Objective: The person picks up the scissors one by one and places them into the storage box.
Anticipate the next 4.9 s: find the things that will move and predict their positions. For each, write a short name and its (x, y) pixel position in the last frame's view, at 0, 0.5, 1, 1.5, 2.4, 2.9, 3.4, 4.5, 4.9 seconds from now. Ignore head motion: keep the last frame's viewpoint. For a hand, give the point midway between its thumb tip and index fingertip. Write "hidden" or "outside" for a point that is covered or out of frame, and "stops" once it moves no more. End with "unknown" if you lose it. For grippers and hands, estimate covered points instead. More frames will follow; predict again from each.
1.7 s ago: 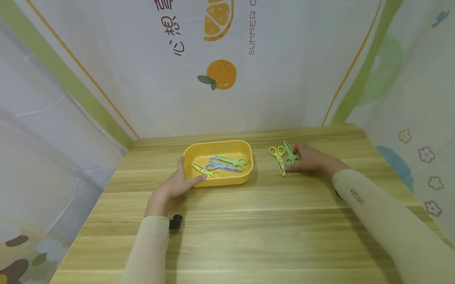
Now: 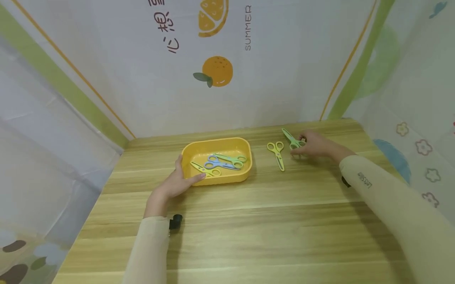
green plastic scissors: (293, 140) (282, 124) (268, 120) (252, 122) (229, 147) (225, 158) (221, 168) (222, 166) (225, 169)
right hand: (290, 150) (280, 132) (265, 127) (250, 131) (225, 153) (225, 172) (226, 173) (220, 169) (220, 162)

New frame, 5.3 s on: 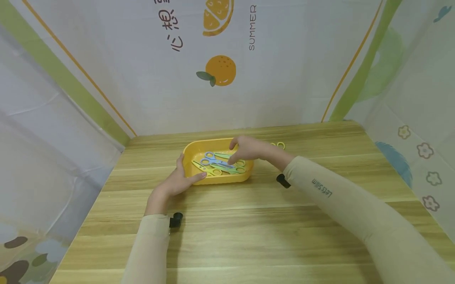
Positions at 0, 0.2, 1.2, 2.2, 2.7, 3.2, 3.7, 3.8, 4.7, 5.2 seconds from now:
yellow plastic scissors: (279, 147) (279, 147) (279, 147) (279, 147) (279, 147) (279, 156) (280, 155) (280, 155) (280, 158) (284, 156)
right hand: (225, 157) (227, 156) (237, 151) (253, 140) (266, 140) (272, 145) (274, 147) stops

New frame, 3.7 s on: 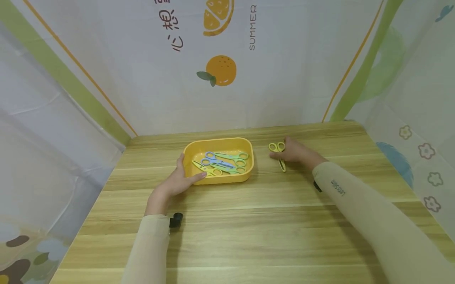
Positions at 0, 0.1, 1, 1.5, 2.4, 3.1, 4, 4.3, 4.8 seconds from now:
yellow plastic scissors: (279, 155) (279, 155) (280, 158) (284, 156) (275, 152) (274, 149) (269, 142) (267, 140) (257, 139)
right hand: (275, 147) (275, 148) (274, 148) (274, 149) (262, 140) (262, 138) (256, 132) (253, 131) (243, 129)

